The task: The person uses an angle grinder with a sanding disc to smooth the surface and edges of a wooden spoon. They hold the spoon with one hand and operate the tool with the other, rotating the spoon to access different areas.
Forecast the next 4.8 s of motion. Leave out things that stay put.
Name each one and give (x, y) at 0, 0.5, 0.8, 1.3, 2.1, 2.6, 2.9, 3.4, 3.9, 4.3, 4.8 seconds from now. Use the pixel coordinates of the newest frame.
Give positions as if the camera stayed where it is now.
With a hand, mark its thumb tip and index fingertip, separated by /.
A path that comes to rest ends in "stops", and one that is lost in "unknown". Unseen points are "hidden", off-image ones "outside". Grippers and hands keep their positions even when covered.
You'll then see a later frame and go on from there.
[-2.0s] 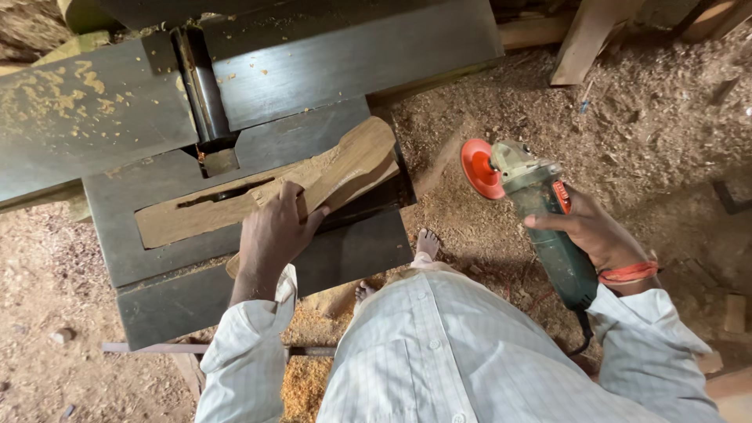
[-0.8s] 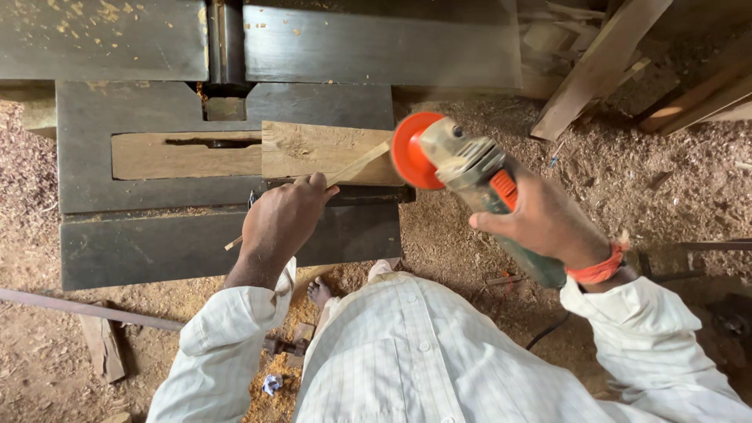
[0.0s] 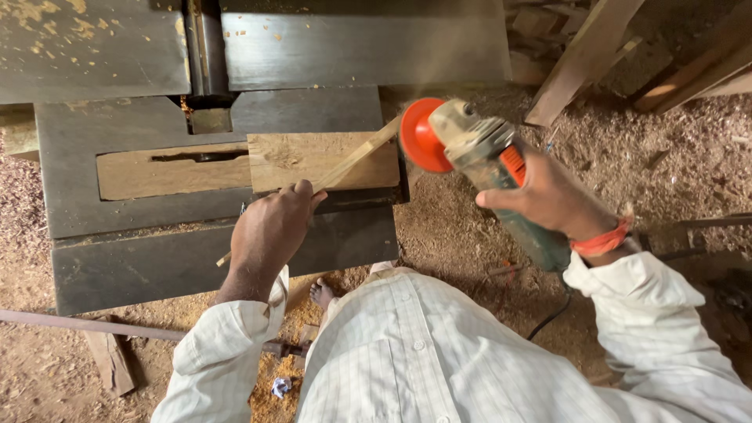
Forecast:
green angle grinder with orange sanding disc: (496, 176) (464, 194) (506, 168) (470, 189) (523, 237) (488, 242) (498, 248) (522, 278) (507, 272) (507, 265) (482, 245)
flat wooden spoon: (317, 190) (316, 189) (320, 190) (315, 192) (348, 208) (368, 210) (359, 195) (359, 196) (357, 200) (318, 188) (345, 183)
left hand: (320, 196)/(295, 204) (319, 196)/(295, 203) (321, 198)/(296, 205) (321, 197)/(295, 206) (349, 226)/(323, 193) (375, 243)/(353, 237) (371, 230)/(364, 223) (388, 230)/(384, 220) (357, 238)/(362, 237) (303, 216)/(293, 182) (358, 188)/(350, 158)
right hand: (476, 199)/(476, 145) (461, 226)/(458, 157) (486, 187)/(483, 140) (469, 221)/(467, 167) (526, 238)/(508, 216) (497, 240)/(467, 225) (506, 248)/(477, 237) (533, 280)/(502, 257) (517, 282)/(489, 258) (515, 268)/(489, 244) (490, 249)/(465, 231)

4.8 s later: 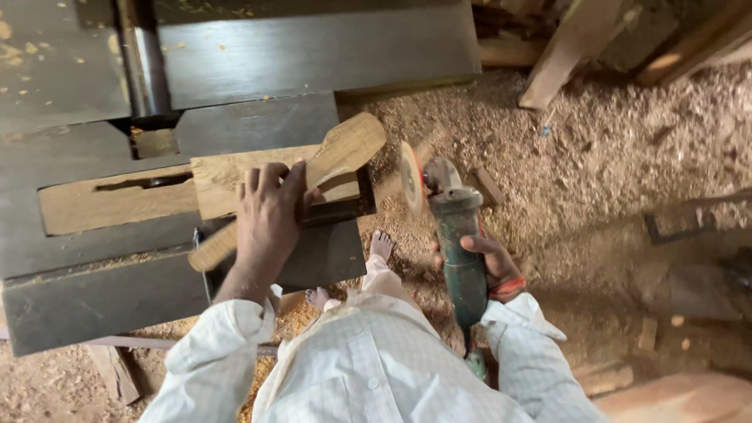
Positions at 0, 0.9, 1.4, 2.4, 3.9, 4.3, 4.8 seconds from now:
green angle grinder with orange sanding disc: (458, 235) (436, 202) (442, 205) (461, 222) (471, 227) (472, 229) (475, 233)
flat wooden spoon: (300, 186) (331, 172) (331, 177) (310, 180) (284, 167) (281, 160) (276, 161)
rectangular wooden block: (270, 177) (270, 177) (270, 177) (271, 162) (270, 136) (273, 134) (264, 131)
left hand: (314, 190)/(301, 158) (349, 177)/(330, 153) (345, 183)/(327, 159) (324, 198)/(318, 171) (283, 175)/(301, 155) (267, 173)/(303, 149) (278, 175)/(307, 151)
right hand: (464, 240)/(441, 219) (443, 201)/(418, 196) (450, 205)/(424, 198) (466, 217)/(442, 208) (478, 231)/(450, 216) (478, 234)/(451, 219) (481, 237)/(450, 221)

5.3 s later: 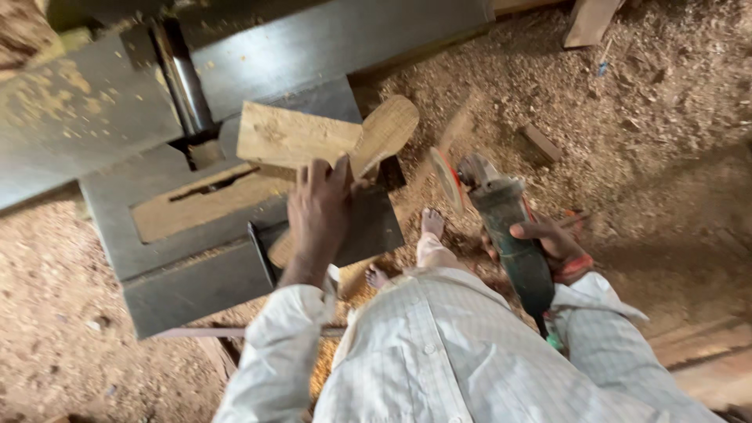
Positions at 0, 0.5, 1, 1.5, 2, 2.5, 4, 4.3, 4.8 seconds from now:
green angle grinder with orange sanding disc: (510, 229) (547, 232) (566, 248) (607, 233) (626, 168) (470, 156) (428, 170) (437, 170) (472, 151)
flat wooden spoon: (348, 176) (363, 189) (394, 155) (399, 165) (345, 102) (347, 136) (363, 133) (360, 134) (365, 129)
rectangular wooden block: (305, 141) (323, 144) stops
left hand: (351, 186)/(343, 157) (375, 214)/(372, 203) (329, 179)/(313, 152) (325, 151)/(353, 107) (314, 164)/(301, 148) (315, 163)/(299, 148) (324, 164)/(314, 154) stops
right hand: (513, 232)/(487, 218) (557, 230)/(528, 215) (576, 247)/(543, 224) (630, 240)/(591, 217) (643, 186)/(608, 151) (459, 190)/(448, 128) (420, 205)/(408, 143) (424, 200)/(414, 145) (459, 179)/(459, 139)

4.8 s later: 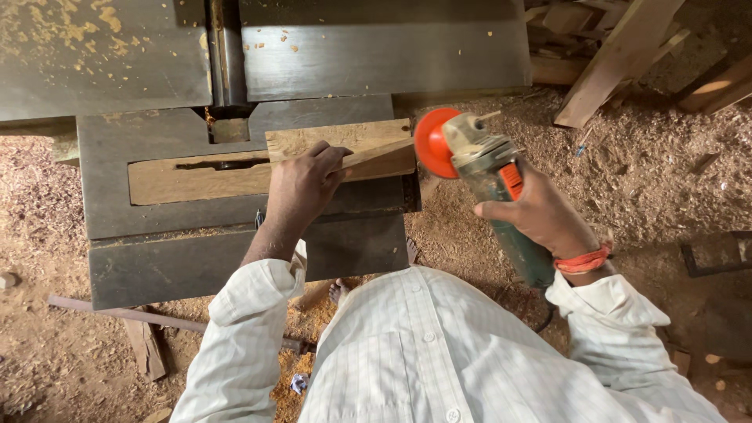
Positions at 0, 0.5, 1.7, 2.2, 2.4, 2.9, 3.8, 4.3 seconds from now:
green angle grinder with orange sanding disc: (493, 188) (465, 193) (501, 185) (459, 192) (467, 188) (513, 181) (532, 202) (454, 190)
left hand: (347, 171)/(344, 156) (349, 168)/(343, 155) (345, 167)/(348, 157) (346, 167)/(348, 159) (346, 169)/(348, 160) (348, 172)/(347, 161) (346, 168)/(322, 126) (339, 167)/(327, 150)
right hand: (478, 211)/(482, 175) (455, 225)/(447, 168) (484, 205)/(486, 167) (447, 219)/(438, 160) (452, 217)/(449, 159) (490, 197)/(500, 156) (521, 225)/(513, 176) (439, 217)/(428, 153)

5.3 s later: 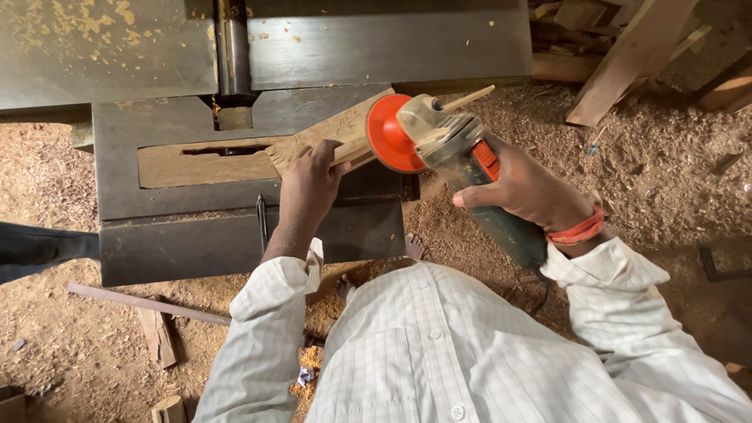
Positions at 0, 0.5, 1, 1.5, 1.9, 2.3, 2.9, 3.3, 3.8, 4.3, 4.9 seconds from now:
green angle grinder with orange sanding disc: (470, 172) (466, 164) (498, 161) (460, 168) (468, 163) (483, 153) (458, 167) (482, 166) (540, 152) (571, 193) (544, 213)
flat wooden spoon: (399, 130) (399, 133) (399, 134) (398, 132) (400, 128) (398, 129) (398, 132) (400, 134) (403, 133) (371, 107) (366, 115)
left hand: (350, 164)/(336, 147) (348, 165)/(338, 150) (350, 165)/(339, 150) (349, 164)/(341, 151) (349, 164)/(340, 149) (349, 163)/(342, 148) (348, 163)/(340, 151) (349, 165)/(343, 153) (348, 166)/(340, 152) (285, 145)/(266, 128) (331, 176)/(297, 131)
right hand: (457, 200)/(449, 141) (452, 191)/(447, 143) (481, 183)/(479, 135) (449, 194)/(438, 139) (454, 189)/(449, 138) (468, 178)/(471, 123) (447, 197)/(436, 143) (468, 190)/(465, 137) (518, 161)/(526, 130) (557, 204)/(565, 169) (533, 216)/(531, 190)

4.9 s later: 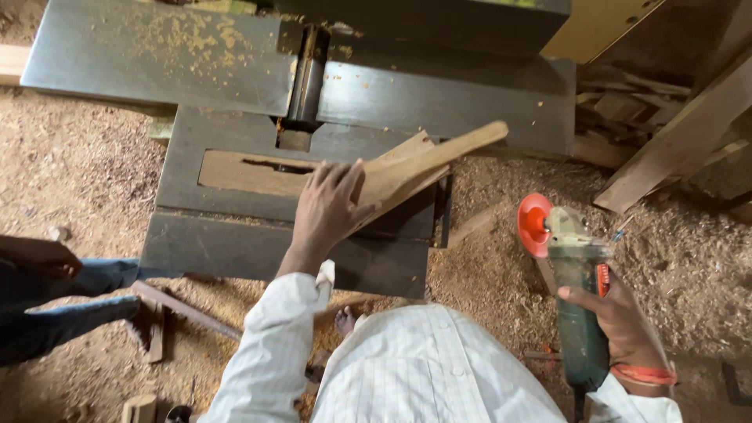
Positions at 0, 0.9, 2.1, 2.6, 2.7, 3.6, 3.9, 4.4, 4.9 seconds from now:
green angle grinder with orange sanding disc: (578, 291) (457, 221) (465, 218) (483, 210) (492, 208) (610, 243) (595, 308) (583, 311) (592, 329)
flat wooden spoon: (423, 161) (405, 164) (418, 172) (419, 173) (420, 173) (416, 176) (423, 185) (426, 178) (431, 162)
rectangular wooden block: (383, 182) (383, 182) (383, 182) (383, 182) (383, 182) (383, 182) (383, 182) (387, 179) (398, 178)
left hand: (377, 209)/(357, 162) (358, 192)/(341, 179) (364, 195)/(353, 186) (368, 199)/(354, 187) (369, 199)/(355, 187) (347, 210)/(349, 191) (356, 240)/(361, 211) (397, 266)/(363, 226) (359, 241)/(364, 234)
right hand: (567, 293)/(567, 265) (439, 242)/(440, 192) (451, 241)/(448, 185) (469, 232)/(471, 177) (478, 229)/(481, 178) (590, 245)/(602, 206) (579, 306)/(587, 278) (571, 312)/(575, 285) (583, 331)/(584, 301)

